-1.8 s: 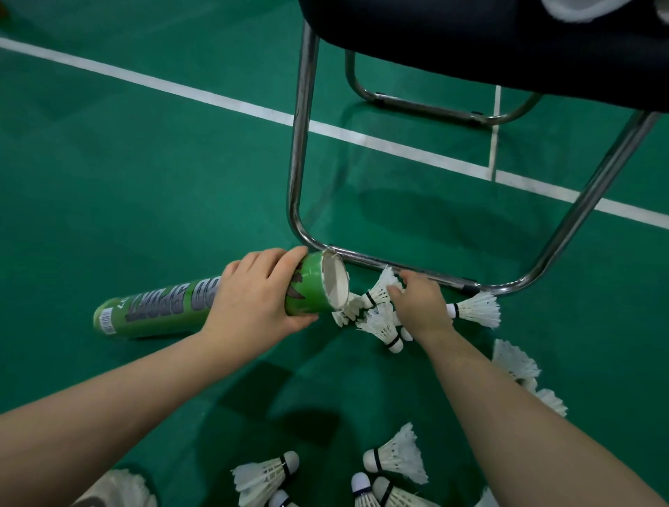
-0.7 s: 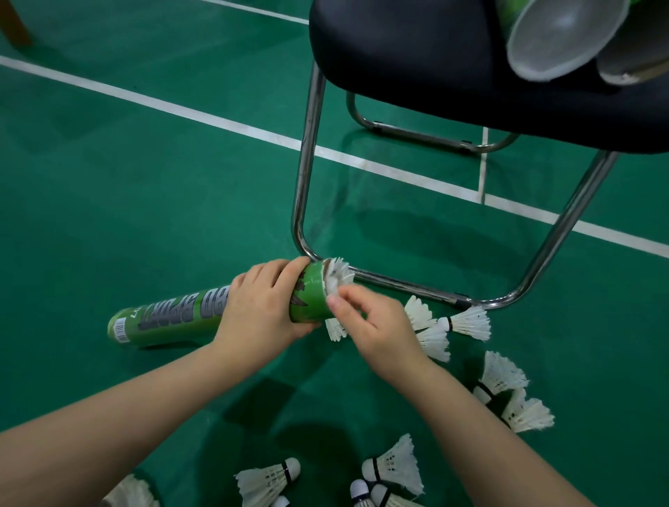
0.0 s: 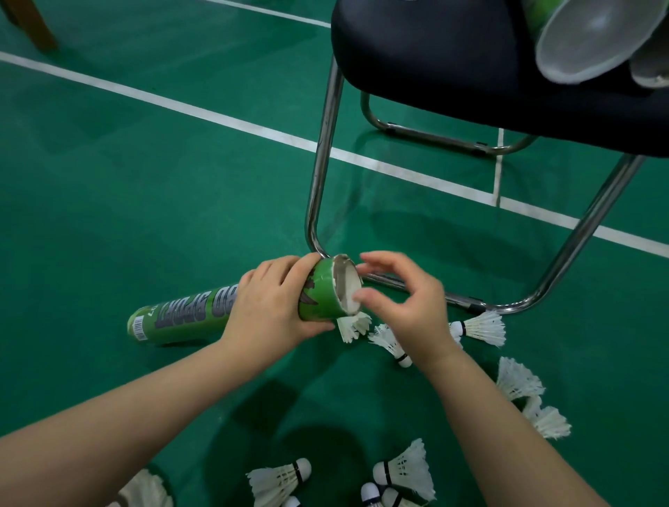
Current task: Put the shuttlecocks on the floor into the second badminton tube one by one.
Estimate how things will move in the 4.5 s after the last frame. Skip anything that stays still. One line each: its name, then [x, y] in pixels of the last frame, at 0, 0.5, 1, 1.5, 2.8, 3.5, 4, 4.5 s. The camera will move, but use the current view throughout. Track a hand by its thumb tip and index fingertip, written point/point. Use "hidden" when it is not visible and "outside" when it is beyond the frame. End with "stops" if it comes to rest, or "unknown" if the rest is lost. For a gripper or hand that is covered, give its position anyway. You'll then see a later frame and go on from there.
green shuttlecock tube: [243, 307] [249, 292] [245, 294] [244, 304] [248, 310] [253, 303] [248, 304] [245, 305]
white feather shuttlecock: [353, 327] [348, 316] [386, 266] [371, 278] hidden hidden hidden hidden
white feather shuttlecock: [390, 343] [390, 343] [390, 343] [390, 343] [390, 343] [384, 321] [410, 262] [356, 274]
left hand: [334, 330]/[318, 256] [332, 313]/[315, 239] [330, 312]/[312, 238] [333, 330]/[321, 253] [337, 337]/[327, 263] [338, 328]/[327, 256] [337, 324]/[323, 254] [338, 318]/[320, 254]
right hand: [352, 289]/[358, 261] [331, 322]/[361, 292] [373, 278]/[399, 258] [354, 286]/[368, 234] [409, 271]/[407, 266] [372, 322]/[391, 301] [412, 270]/[425, 241] [341, 304]/[342, 285]

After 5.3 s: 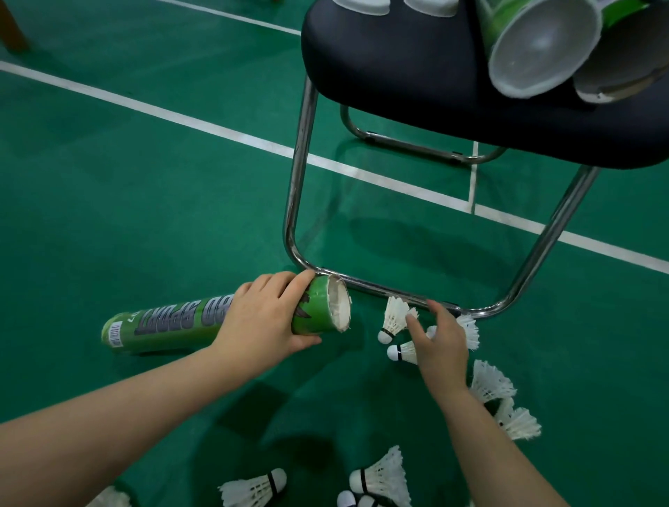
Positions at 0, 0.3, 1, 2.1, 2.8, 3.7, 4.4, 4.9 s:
green shuttlecock tube: [225, 319] [229, 316] [232, 318] [255, 342] [314, 325] [299, 314] stops
white feather shuttlecock: [406, 352] [413, 348] [420, 304] [409, 397] hidden hidden hidden hidden
white feather shuttlecock: [394, 319] [394, 319] [394, 319] [394, 319] [394, 319] [458, 291] [420, 289] [417, 292]
left hand: [317, 347]/[310, 274] [318, 345]/[313, 272] [324, 345]/[314, 275] [346, 367]/[342, 294] [392, 358]/[383, 284] [393, 335]/[378, 268] [391, 336]/[378, 268] [393, 339]/[379, 274]
right hand: [409, 315]/[426, 301] [420, 357]/[420, 323] [401, 316]/[422, 286] [341, 362]/[348, 364] [460, 315]/[452, 308] [469, 298]/[468, 286] [422, 289]/[410, 286] [385, 316]/[374, 310]

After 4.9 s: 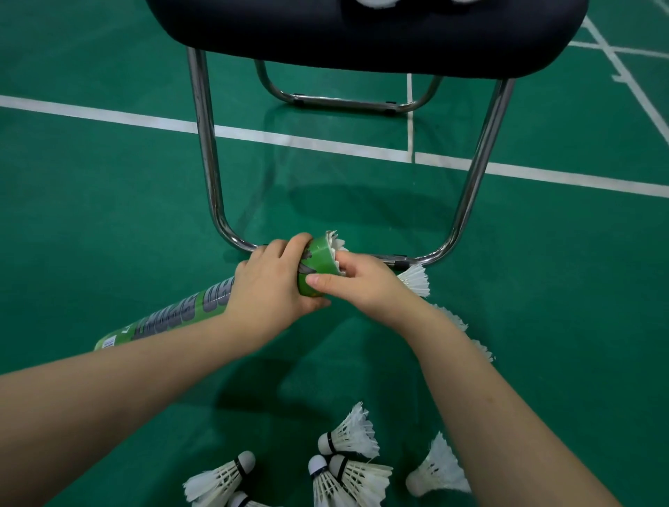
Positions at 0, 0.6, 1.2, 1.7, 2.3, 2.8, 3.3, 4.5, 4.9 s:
green shuttlecock tube: [225, 299] [231, 303] [238, 301] [240, 301] [239, 305] [246, 314] [251, 320] [301, 329] [298, 325]
white feather shuttlecock: [414, 280] [414, 280] [405, 278] [402, 272] [394, 257] [376, 284] hidden hidden hidden
white feather shuttlecock: [452, 318] [452, 318] [452, 318] [452, 318] [452, 318] [452, 318] [452, 318] [458, 313] [457, 302]
left hand: [330, 300]/[307, 238] [337, 305]/[316, 238] [345, 303]/[323, 239] [350, 303]/[329, 239] [352, 306]/[332, 242] [357, 317]/[341, 250] [366, 332]/[352, 260] [415, 344]/[406, 283] [410, 336]/[396, 269]
right hand: [305, 278]/[297, 275] [387, 223]/[372, 235] [418, 273]/[424, 264] [414, 274]/[415, 282] [406, 256]/[405, 261] [369, 261]/[348, 277] [352, 287]/[341, 301] [457, 305]/[461, 315] [446, 286]/[439, 297]

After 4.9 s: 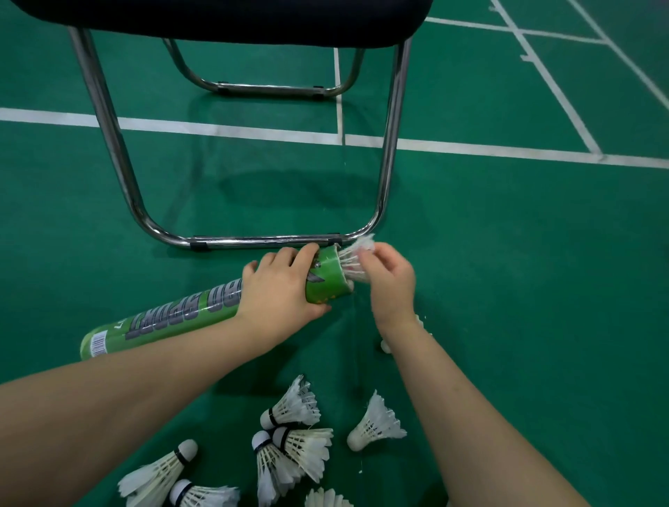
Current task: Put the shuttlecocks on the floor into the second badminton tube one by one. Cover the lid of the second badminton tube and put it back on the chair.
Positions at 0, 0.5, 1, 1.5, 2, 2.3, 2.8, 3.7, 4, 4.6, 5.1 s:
green shuttlecock tube: [219, 305] [212, 302] [228, 308] [251, 318] [248, 309] [244, 305] [235, 303] [179, 138] outside outside outside
white feather shuttlecock: [355, 259] [332, 249] hidden hidden hidden hidden hidden hidden hidden hidden hidden
white feather shuttlecock: [402, 337] [402, 337] [402, 337] [404, 331] [415, 282] [373, 247] hidden hidden hidden hidden hidden
left hand: [332, 302]/[314, 241] [327, 298]/[307, 233] [343, 310]/[324, 243] [367, 329]/[356, 267] [361, 314]/[344, 249] [358, 305]/[336, 237] [353, 301]/[329, 232] [230, 172]/[197, 95] [63, 35]/outside outside outside
right hand: [359, 250]/[353, 261] [305, 263]/[294, 272] [406, 234]/[389, 251] [403, 330]/[410, 339] [419, 280]/[433, 301] [370, 249]/[372, 286] [311, 279]/[318, 284] [79, 111]/[178, 8] outside unknown

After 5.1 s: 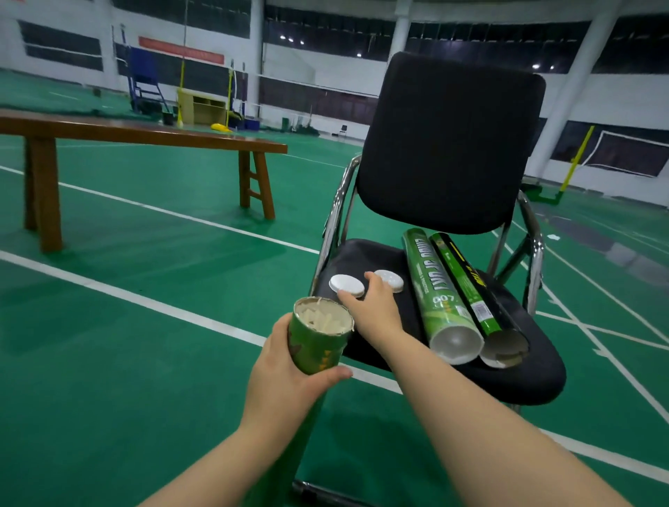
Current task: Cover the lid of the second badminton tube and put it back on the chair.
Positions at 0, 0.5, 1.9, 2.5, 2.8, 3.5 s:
green shuttlecock tube: [298, 402] [296, 387] [305, 420] [301, 434] [305, 443] [289, 484]
white round tube lid: [346, 284] [339, 279] [329, 340] [331, 357] [321, 359] [311, 385]
left hand: [351, 370]/[306, 310] [336, 368]/[302, 331] [350, 383]/[320, 338] [354, 405]/[321, 351] [349, 413]/[323, 369] [338, 437]/[315, 394]
right hand: [340, 289]/[365, 271] [324, 274]/[336, 259] [317, 351]/[343, 354] [316, 366]/[324, 343] [311, 380]/[304, 350] [297, 387]/[289, 358]

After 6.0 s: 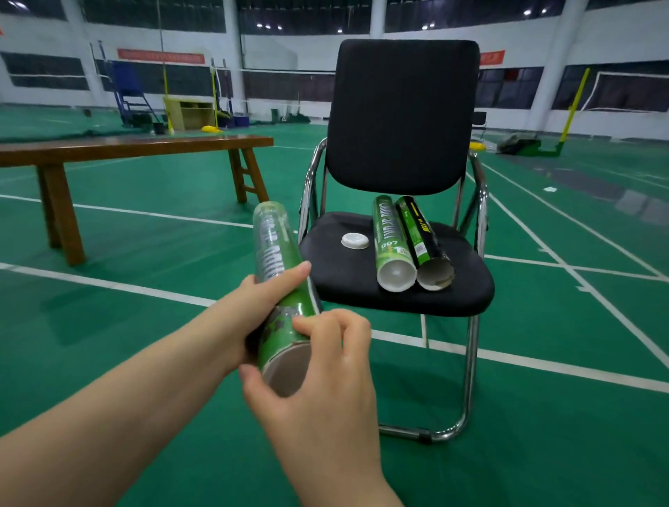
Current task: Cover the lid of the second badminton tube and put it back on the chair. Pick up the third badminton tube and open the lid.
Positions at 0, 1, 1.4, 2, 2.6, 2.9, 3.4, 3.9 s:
green shuttlecock tube: [282, 287] [443, 205] [455, 226] [449, 232] [435, 235] stops
white round tube lid: [291, 369] [467, 254] [471, 267] [452, 272] [458, 267] stops
black and green shuttlecock tube: [421, 238] [421, 238] [421, 238] [421, 238] [416, 234] [421, 207] [356, 216] [240, 400]
left hand: [313, 271]/[293, 284] [481, 206]/[441, 206] [470, 229]/[450, 234] [459, 227]/[438, 223] [406, 239]/[400, 232] [425, 255]/[428, 196] [401, 233]/[389, 181] [277, 435]/[264, 367]
right hand: [241, 373]/[289, 325] [447, 254]/[475, 219] [450, 257]/[482, 239] [426, 269]/[446, 237] [409, 288]/[427, 246] [422, 259]/[448, 215] [355, 256]/[416, 173] [224, 449]/[278, 356]

